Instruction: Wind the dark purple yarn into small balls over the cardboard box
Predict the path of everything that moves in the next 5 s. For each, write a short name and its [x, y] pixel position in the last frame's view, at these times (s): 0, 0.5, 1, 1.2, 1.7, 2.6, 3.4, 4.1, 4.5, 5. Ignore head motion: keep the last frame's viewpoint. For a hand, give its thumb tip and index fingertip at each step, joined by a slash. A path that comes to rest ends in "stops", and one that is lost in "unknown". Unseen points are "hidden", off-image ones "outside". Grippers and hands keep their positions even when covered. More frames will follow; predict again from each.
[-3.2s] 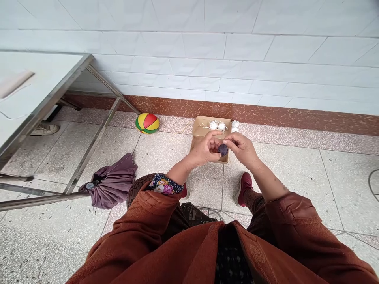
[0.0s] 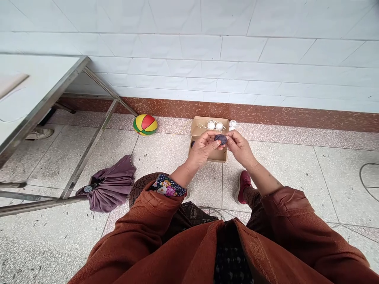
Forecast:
dark purple yarn ball: [221, 140] [214, 138] [224, 144] [218, 139] [209, 136] [230, 155] [219, 146] [219, 144] [222, 145] [225, 148]
left hand: [222, 141]/[220, 136] [218, 141]/[215, 135] [225, 149]/[221, 141] [219, 143]/[215, 136] [211, 141]/[207, 133] [228, 162]/[226, 152] [222, 153]/[218, 145] [220, 151]/[216, 142] [221, 149]/[214, 138] [224, 153]/[219, 139]
right hand: [223, 137]/[224, 141] [216, 150]/[214, 152] [224, 140]/[224, 143] [220, 147]/[219, 150] [231, 144]/[227, 143] [230, 136]/[227, 142] [223, 151]/[218, 152] [221, 151]/[219, 154] [222, 145]/[221, 149] [225, 140]/[224, 145]

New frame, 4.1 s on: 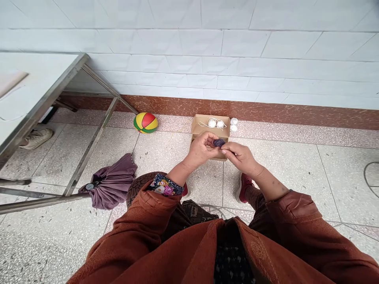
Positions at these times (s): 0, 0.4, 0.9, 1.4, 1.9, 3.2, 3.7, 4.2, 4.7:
left hand: [221, 150]/[217, 141] [222, 148]/[215, 137] [224, 152]/[220, 138] [222, 149]/[218, 134] [218, 143]/[211, 130] [219, 145]/[215, 131] [220, 143]/[214, 130] [222, 146]/[218, 133] [225, 152]/[222, 136]
right hand: [221, 150]/[220, 153] [222, 143]/[222, 147] [225, 139]/[225, 144] [224, 144]/[223, 146] [217, 152]/[215, 154] [219, 150]/[218, 153] [218, 148]/[217, 152] [222, 142]/[222, 147] [227, 138]/[226, 143]

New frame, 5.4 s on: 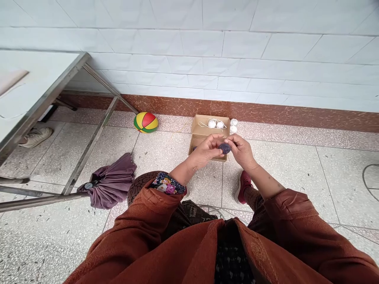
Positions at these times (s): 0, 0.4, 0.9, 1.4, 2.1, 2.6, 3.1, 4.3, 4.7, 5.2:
dark purple yarn ball: [225, 148] [215, 139] [222, 145] [218, 145] [221, 147] [216, 141] [217, 140] [217, 137] [221, 146] [227, 151]
left hand: [224, 152]/[224, 138] [218, 143]/[215, 137] [222, 150]/[221, 135] [222, 151]/[218, 133] [223, 154]/[221, 135] [219, 146]/[213, 132] [219, 145]/[213, 131] [219, 142]/[219, 133] [225, 150]/[223, 143] [228, 153]/[226, 139]
right hand: [224, 139]/[224, 145] [220, 149]/[218, 150] [224, 141]/[224, 145] [222, 145]/[220, 148] [224, 140]/[223, 144] [219, 148]/[218, 151] [218, 149]/[218, 153] [219, 148]/[219, 151] [223, 144]/[223, 147] [223, 140]/[226, 146]

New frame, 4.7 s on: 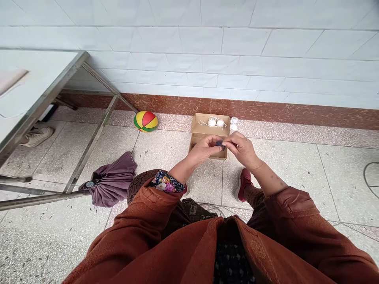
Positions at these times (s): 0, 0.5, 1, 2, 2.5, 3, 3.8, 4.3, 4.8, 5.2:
dark purple yarn ball: [220, 144] [226, 150] [218, 139] [221, 142] [218, 138] [219, 139] [226, 143] [227, 144] stops
left hand: [224, 148]/[222, 141] [227, 151]/[225, 138] [219, 140]/[218, 135] [224, 149]/[221, 141] [221, 144]/[215, 137] [221, 145]/[213, 132] [225, 148]/[221, 133] [226, 149]/[223, 133] [226, 148]/[223, 134] [229, 151]/[224, 135]
right hand: [223, 142]/[222, 145] [222, 138]/[225, 144] [219, 147]/[218, 150] [223, 142]/[224, 146] [220, 147]/[221, 151] [219, 149]/[220, 153] [225, 139]/[226, 144] [227, 138]/[227, 144] stops

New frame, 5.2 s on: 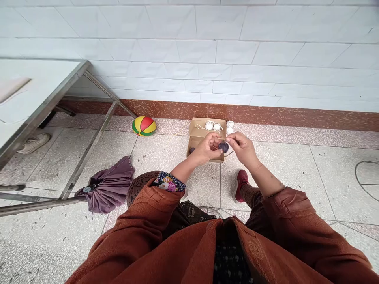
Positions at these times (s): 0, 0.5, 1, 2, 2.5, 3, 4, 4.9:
dark purple yarn ball: [223, 147] [220, 144] [220, 142] [206, 147] [200, 159] [217, 170] [250, 181] [217, 187]
left hand: [225, 152]/[220, 137] [224, 150]/[218, 135] [222, 148]/[222, 138] [208, 152]/[210, 142] [205, 163]/[208, 150] [223, 177]/[226, 157] [257, 189]/[252, 170] [222, 197]/[215, 181]
right hand: [225, 139]/[226, 144] [222, 145]/[222, 148] [222, 143]/[224, 148] [211, 152]/[214, 156] [208, 168]/[205, 170] [226, 173]/[226, 175] [257, 173]/[254, 176] [246, 183]/[235, 180]

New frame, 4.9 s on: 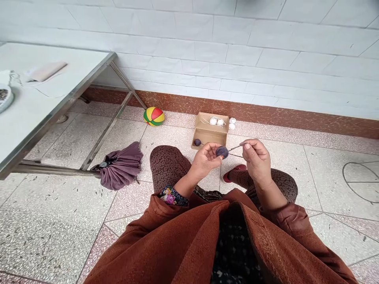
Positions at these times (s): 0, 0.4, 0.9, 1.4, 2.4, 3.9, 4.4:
left hand: [225, 158]/[221, 149] [226, 164]/[225, 154] [219, 159]/[214, 150] [218, 152]/[212, 144] [223, 155]/[217, 144] [223, 149]/[217, 136] [226, 156]/[220, 141]
right hand: [244, 145]/[236, 147] [235, 141]/[235, 145] [218, 165]/[217, 168] [216, 162]/[216, 165] [222, 144]/[222, 150] [223, 139]/[223, 145] [227, 142]/[226, 147]

